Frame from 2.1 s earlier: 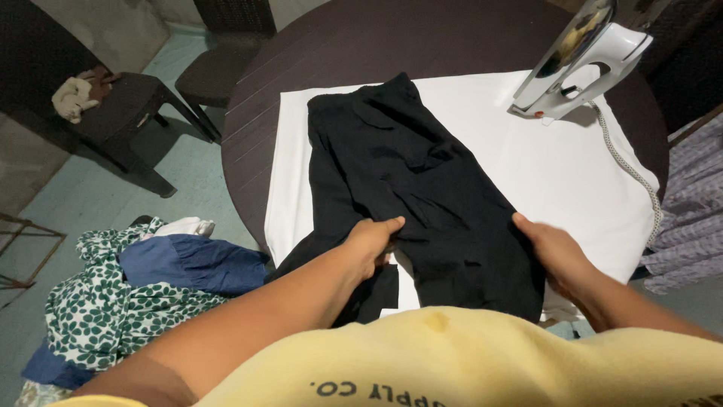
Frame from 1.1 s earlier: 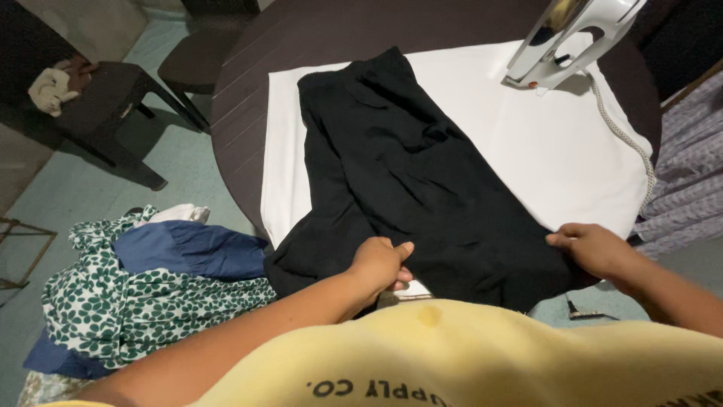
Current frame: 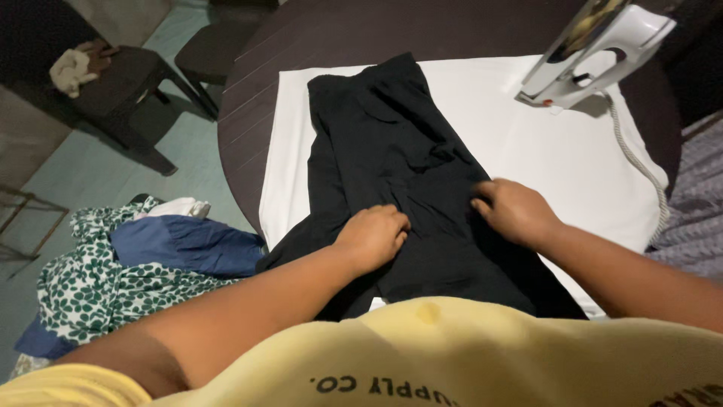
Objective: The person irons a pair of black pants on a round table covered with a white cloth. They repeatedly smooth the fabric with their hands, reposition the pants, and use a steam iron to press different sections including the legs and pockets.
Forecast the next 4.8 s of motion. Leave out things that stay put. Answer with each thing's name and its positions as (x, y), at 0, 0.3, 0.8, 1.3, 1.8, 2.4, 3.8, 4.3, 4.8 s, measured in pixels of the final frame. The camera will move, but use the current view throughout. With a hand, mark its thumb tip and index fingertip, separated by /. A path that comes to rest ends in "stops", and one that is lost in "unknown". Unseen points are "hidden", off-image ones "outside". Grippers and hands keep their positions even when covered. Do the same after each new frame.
left hand: (403, 238)/(403, 230) (410, 241)/(403, 213) (407, 224)/(406, 204) (417, 162)/(411, 155) (414, 189)/(422, 182) (413, 212)/(413, 178) (434, 258)/(434, 232) (408, 234)/(405, 199) (422, 247)/(401, 200)
right hand: (474, 207)/(474, 194) (444, 186)/(440, 172) (439, 190)/(439, 180) (413, 253)/(402, 217) (438, 227)/(437, 194) (436, 213)/(433, 183) (448, 247)/(438, 207) (451, 221)/(445, 185) (589, 92)/(615, 91)

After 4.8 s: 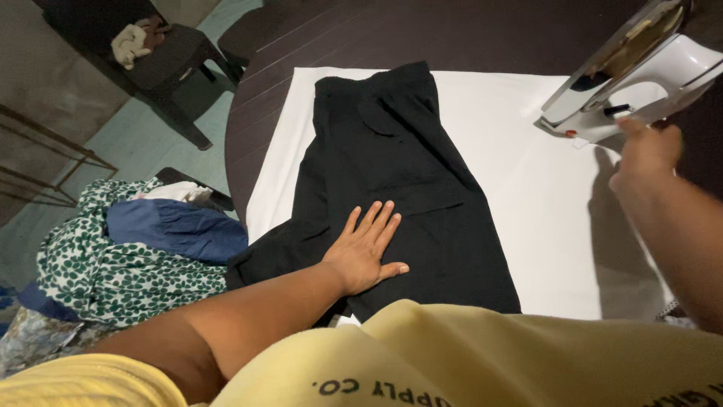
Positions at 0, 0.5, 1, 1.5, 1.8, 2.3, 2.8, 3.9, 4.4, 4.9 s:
white steam iron: (627, 81) (541, 97) (457, 253) (432, 208) (433, 258) (423, 224) (426, 202) (411, 242) (383, 230) (371, 244)
left hand: (408, 268)/(396, 216) (405, 263)/(391, 208) (396, 253)/(393, 206) (395, 252)/(391, 207) (393, 251)/(390, 206) (393, 249)/(389, 205) (393, 247)/(389, 204) (389, 246)/(383, 194) (369, 215)/(372, 169) (373, 232)/(367, 188)
right hand: (620, 126)/(652, 128) (563, 96)/(569, 93) (462, 200)/(488, 196) (453, 154)/(471, 123) (463, 206)/(477, 170) (451, 174)/(464, 140) (460, 155)/(475, 124) (452, 185)/(465, 153) (421, 185)/(430, 152) (414, 196)/(421, 161)

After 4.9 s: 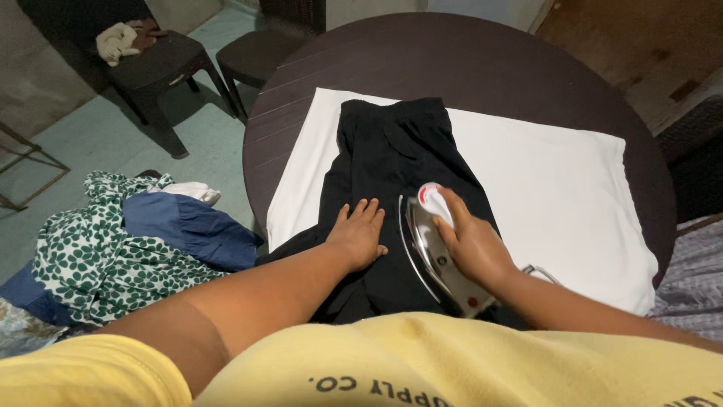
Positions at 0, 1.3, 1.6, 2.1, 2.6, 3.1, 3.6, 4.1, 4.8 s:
white steam iron: (444, 251) (475, 283) (482, 260) (470, 237) (450, 249) (446, 269) (453, 294) (452, 293) (471, 290)
left hand: (384, 251)/(380, 209) (396, 247)/(399, 206) (400, 262)/(404, 223) (402, 265)/(406, 226) (402, 264)/(384, 209) (389, 269)/(375, 206) stops
right hand: (438, 218)/(444, 187) (465, 256)/(462, 220) (480, 226)/(488, 196) (465, 204)/(477, 173) (448, 220)/(450, 186) (444, 249)/(444, 209) (460, 285)/(458, 241) (455, 282)/(451, 238) (476, 271)/(482, 234)

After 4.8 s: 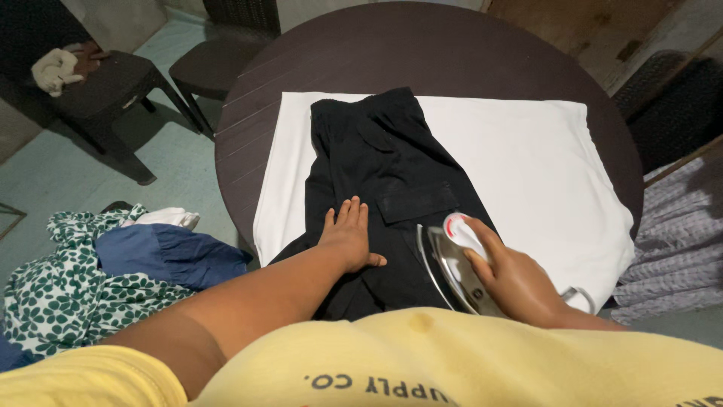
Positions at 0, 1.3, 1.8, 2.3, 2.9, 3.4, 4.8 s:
white steam iron: (465, 275) (514, 279) (514, 261) (528, 266) (485, 241) (500, 229) (607, 91)
left hand: (384, 264)/(363, 204) (381, 266)/(399, 217) (383, 267)/(400, 220) (383, 269)/(400, 222) (386, 276)/(400, 231) (389, 271)/(398, 231) (429, 264)/(410, 217)
right hand: (469, 256)/(470, 218) (516, 265)/(524, 229) (501, 235)/(508, 200) (518, 240)/(527, 207) (467, 209)/(475, 176) (481, 197)/(489, 168) (605, 106)/(608, 80)

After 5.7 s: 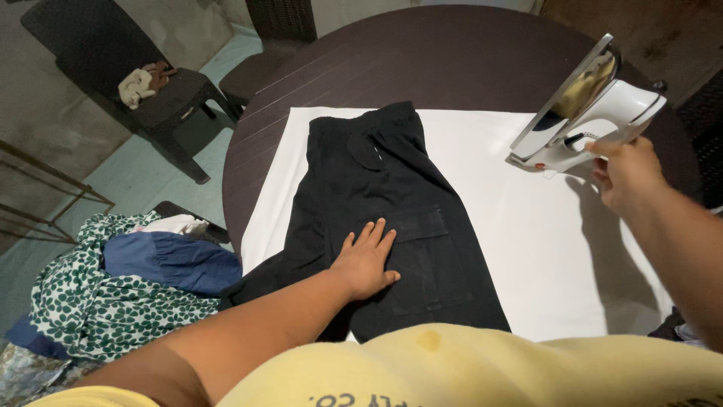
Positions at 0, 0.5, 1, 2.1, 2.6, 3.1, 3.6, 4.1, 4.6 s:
black cargo pants: (382, 226) (382, 226) (395, 231) (393, 228) (388, 228) (385, 224) (427, 186) (419, 152) (405, 201)
white steam iron: (582, 113) (558, 110) stops
left hand: (396, 278)/(391, 230) (374, 260)/(369, 222) (366, 265)/(368, 244) (362, 185)/(363, 164) (350, 133)/(350, 110) (348, 127)/(338, 115) (347, 29)/(350, 17) outside (383, 210)/(367, 233)
right hand: (596, 151)/(608, 139) (496, 302)/(515, 309) (517, 332)/(532, 346) (492, 328)/(507, 323) (476, 354)/(484, 349) (503, 342)/(507, 349) (688, 297)/(685, 305) (716, 223)/(702, 216) (583, 245)/(593, 251)

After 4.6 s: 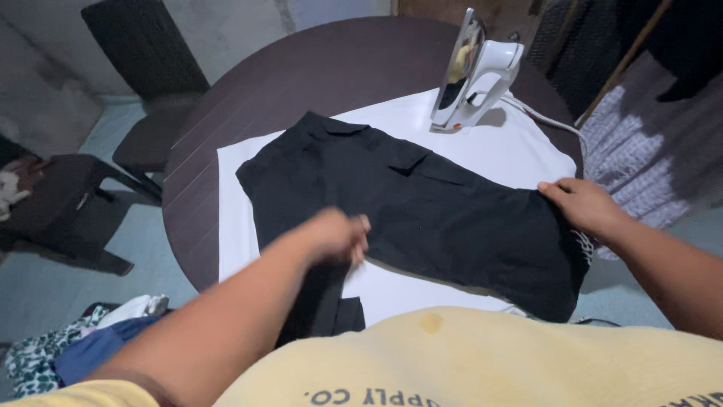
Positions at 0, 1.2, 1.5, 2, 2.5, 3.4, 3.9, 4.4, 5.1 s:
black cargo pants: (378, 209) (387, 221) (390, 221) (404, 231) (402, 246) (385, 236) (376, 235) (361, 237) (361, 237)
white steam iron: (472, 77) (472, 77) (472, 77) (472, 77) (472, 77) (472, 77) (472, 77) (427, 110) (374, 207)
left hand: (368, 220)/(360, 247) (416, 259)/(426, 265) (442, 283)/(446, 298) (436, 282)/(427, 289) (465, 317)/(431, 290) (334, 253)/(315, 240) (384, 271)/(372, 256) (372, 287)/(358, 265) (362, 287)/(323, 254)
right hand: (541, 189)/(549, 193) (591, 214)/(599, 229) (588, 239)/(600, 253) (590, 228)/(602, 245) (577, 263)/(552, 243) (540, 233)/(509, 220) (513, 116)/(523, 102) (439, 85)/(447, 91) (342, 175)/(363, 175)

